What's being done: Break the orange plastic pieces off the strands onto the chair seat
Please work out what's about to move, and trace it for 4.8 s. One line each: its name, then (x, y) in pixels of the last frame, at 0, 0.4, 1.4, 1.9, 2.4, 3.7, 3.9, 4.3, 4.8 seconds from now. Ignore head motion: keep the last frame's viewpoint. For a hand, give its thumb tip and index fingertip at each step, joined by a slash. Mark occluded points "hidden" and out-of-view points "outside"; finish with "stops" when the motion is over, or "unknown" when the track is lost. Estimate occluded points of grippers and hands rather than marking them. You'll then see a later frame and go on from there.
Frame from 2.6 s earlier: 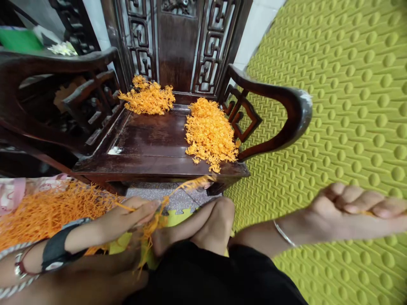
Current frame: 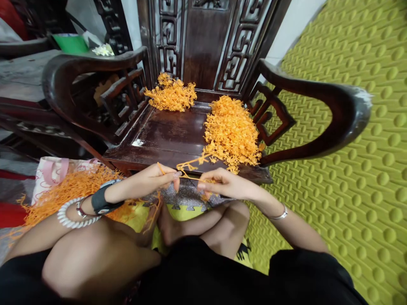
branched orange plastic strand: (181, 175) (174, 188) (183, 230) (191, 220) (173, 202) (173, 211) (181, 211) (177, 221) (147, 194)
left hand: (182, 174)/(178, 192) (181, 153)/(202, 183) (180, 233)/(158, 238) (188, 224)/(170, 234) (172, 193)/(163, 216) (197, 190)/(179, 206) (196, 201)/(177, 215) (184, 212)/(165, 225) (149, 177)/(142, 201)
right hand: (199, 188)/(201, 196) (210, 176)/(204, 174) (207, 231)/(210, 217) (280, 204)/(242, 216) unknown

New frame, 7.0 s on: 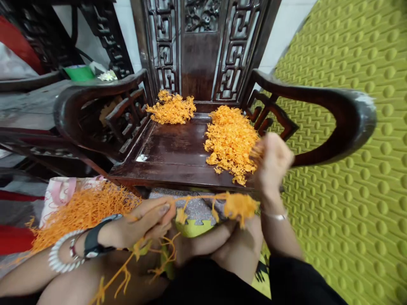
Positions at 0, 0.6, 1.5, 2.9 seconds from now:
branched orange plastic strand: (167, 212) (167, 198) (153, 183) hidden
left hand: (168, 208)/(162, 229) (178, 182)/(170, 196) (155, 165)/(155, 182) (93, 193)/(104, 188)
right hand: (247, 132)/(241, 138) (231, 152)/(209, 142) (218, 142)/(221, 138) (173, 119)/(169, 110)

